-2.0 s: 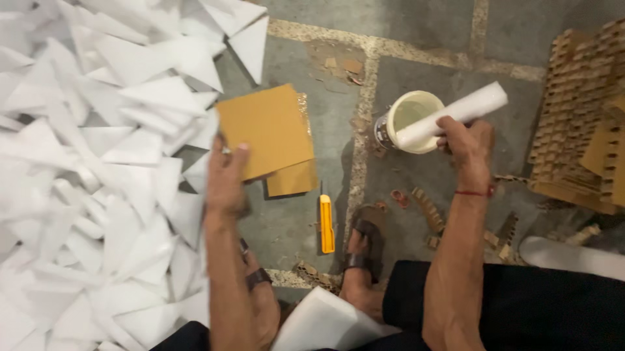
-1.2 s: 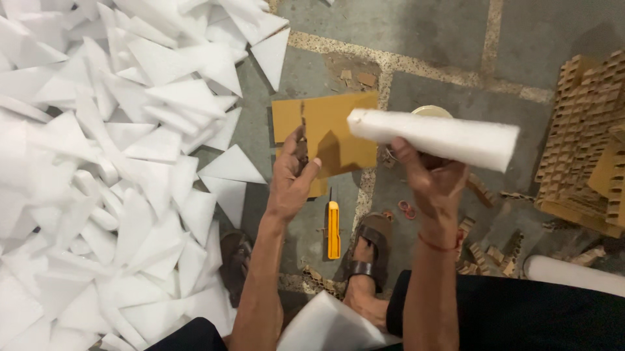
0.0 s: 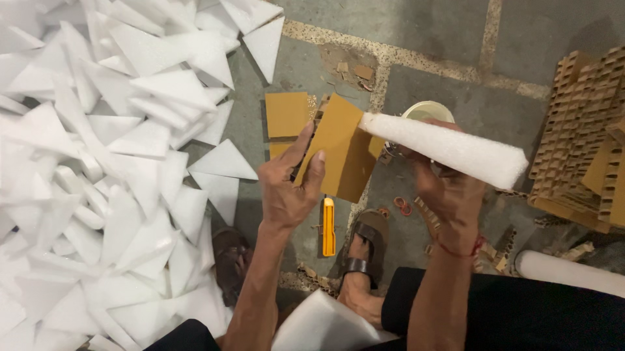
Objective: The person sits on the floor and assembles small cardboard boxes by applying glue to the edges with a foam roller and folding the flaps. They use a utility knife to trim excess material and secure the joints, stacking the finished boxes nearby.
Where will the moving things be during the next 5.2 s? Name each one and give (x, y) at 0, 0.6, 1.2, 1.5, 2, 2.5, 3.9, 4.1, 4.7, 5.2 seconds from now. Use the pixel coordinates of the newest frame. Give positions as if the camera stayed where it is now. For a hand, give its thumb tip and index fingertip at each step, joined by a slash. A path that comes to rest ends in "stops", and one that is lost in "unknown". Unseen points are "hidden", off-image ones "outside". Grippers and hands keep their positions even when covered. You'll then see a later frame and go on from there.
square honeycomb cardboard panel: (340, 148) (346, 160) (333, 144) (328, 138) (329, 132) (306, 125) (294, 123) (292, 123) (296, 121) (333, 141)
white foam glue applicator strip: (444, 148) (422, 131) (432, 135) (439, 139) (442, 131) (402, 170) (402, 141) (384, 176) (411, 175) (437, 135)
left hand: (322, 153)/(309, 122) (331, 158)/(324, 127) (319, 152)/(307, 122) (309, 150)/(296, 119) (307, 154)/(290, 129) (286, 152)/(264, 132) (276, 150)/(256, 125) (272, 150)/(250, 124) (276, 151)/(253, 127) (314, 158)/(301, 132)
right hand: (409, 149)/(422, 124) (378, 130)/(389, 107) (400, 131)/(405, 115) (411, 136)/(416, 118) (395, 130)/(410, 112) (368, 169)/(376, 158) (366, 140)/(380, 123) (359, 177)/(370, 161) (371, 171)/(385, 156) (397, 119)/(405, 108)

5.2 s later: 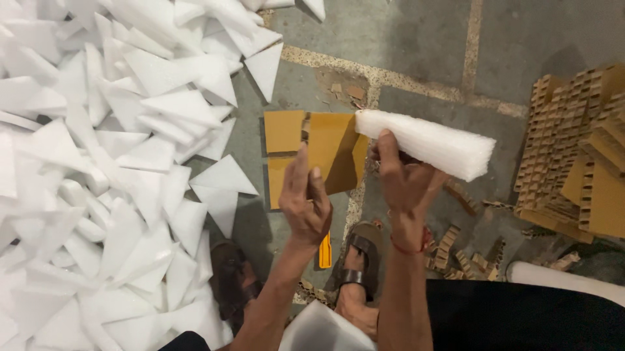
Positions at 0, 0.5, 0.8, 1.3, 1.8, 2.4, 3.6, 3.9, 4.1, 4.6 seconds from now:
square honeycomb cardboard panel: (331, 153) (333, 171) (346, 157) (356, 160) (319, 144) (287, 137) (315, 139) (346, 151) (336, 161) (325, 168)
white foam glue applicator strip: (426, 142) (392, 137) (452, 154) (456, 145) (482, 174) (409, 167) (389, 180) stops
left hand: (313, 169)/(301, 145) (326, 172)/(318, 148) (324, 169)/(314, 144) (335, 174)/(325, 148) (298, 157)/(267, 136) (265, 156)/(239, 143) (307, 169)/(306, 167) (300, 184)/(276, 181) (293, 197)/(268, 183) (290, 196)/(266, 177)
right hand: (390, 131)/(397, 121) (351, 135)/(351, 130) (417, 139)/(428, 126) (422, 139)/(425, 131) (463, 181)/(489, 153) (403, 180)/(407, 173) (322, 174)/(322, 166) (355, 167)/(360, 162) (341, 174)/(346, 166) (329, 182)/(333, 173)

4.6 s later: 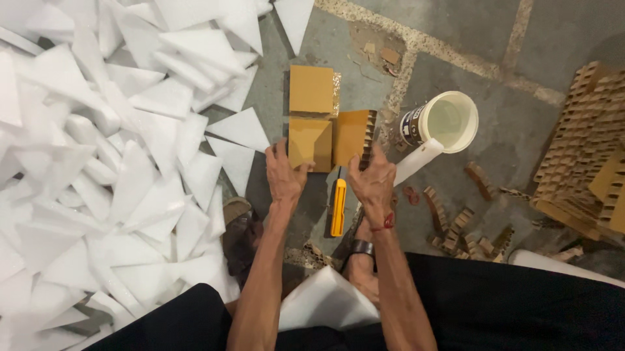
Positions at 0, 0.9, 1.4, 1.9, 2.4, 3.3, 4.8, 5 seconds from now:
square honeycomb cardboard panel: (353, 138) (346, 140) (346, 141) (343, 142) (343, 143) (341, 142) (344, 138) (343, 136)
right hand: (356, 154)/(360, 146) (348, 154)/(353, 148) (344, 155)/(347, 145) (339, 158)/(346, 150) (342, 159)/(345, 149) (339, 159)/(343, 150) (337, 147)/(349, 154) (335, 146)/(347, 158)

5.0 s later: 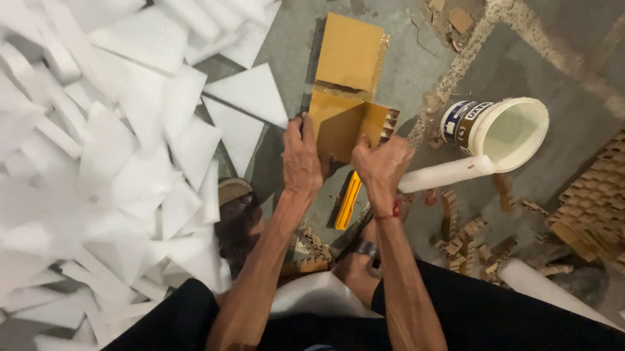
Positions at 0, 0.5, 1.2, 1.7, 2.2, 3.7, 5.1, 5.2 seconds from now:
square honeycomb cardboard panel: (378, 125) (373, 123) (376, 123) (377, 127) (383, 127) (384, 114) (383, 137) (383, 137)
two-flap honeycomb cardboard piece: (344, 90) (344, 90) (346, 95) (346, 107) (339, 128) (346, 138) (356, 134) (354, 134)
left hand: (329, 150)/(304, 114) (323, 152)/(303, 113) (349, 47)/(356, 13) (355, 91)/(360, 78) (344, 116)/(377, 102) (394, 120)/(392, 101) (398, 116)/(397, 95) (397, 117)/(395, 95)
right hand: (365, 136)/(375, 151) (362, 135)/(369, 143) (361, 136)/(371, 147) (362, 141)/(371, 144) (360, 141)/(372, 149) (366, 130)/(370, 132) (437, 189)/(441, 194) (443, 192)/(444, 198)

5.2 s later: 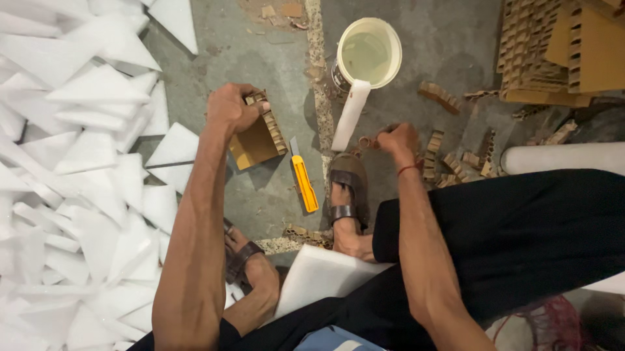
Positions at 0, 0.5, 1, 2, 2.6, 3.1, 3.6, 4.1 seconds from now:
square honeycomb cardboard panel: (272, 127) (271, 128) (273, 129) (265, 115) stops
right hand: (379, 133)/(385, 137) (370, 138)/(380, 138) (370, 143)/(377, 141) (269, 101)/(271, 98) stops

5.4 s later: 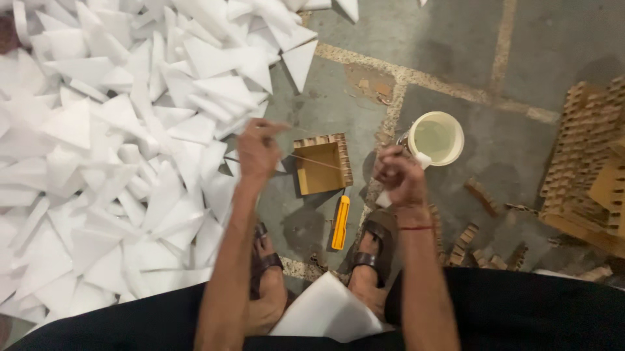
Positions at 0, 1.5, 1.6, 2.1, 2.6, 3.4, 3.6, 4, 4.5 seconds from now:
square honeycomb cardboard panel: (344, 163) (341, 165) (341, 166) (342, 159) (358, 128) (321, 152) (316, 162) (332, 149) (328, 145)
two-flap honeycomb cardboard piece: (317, 164) (328, 152) (329, 151) (313, 155) (352, 93) (273, 157) (266, 160) (278, 148) (274, 148)
left hand: (268, 145)/(285, 130) (345, 156)/(321, 116) (345, 160)/(322, 120) (358, 172)/(329, 163) (324, 135)/(323, 122) (268, 213)/(274, 178) (259, 219)/(265, 185) (272, 201)/(284, 169) (272, 196)/(281, 164)
right hand: (380, 162)/(374, 155) (332, 204)/(343, 160) (328, 202)/(346, 173) (344, 197)/(360, 183) (421, 93)/(416, 89) (321, 214)/(318, 139) (340, 204)/(317, 161) (327, 222)/(332, 107) (320, 222)/(341, 93)

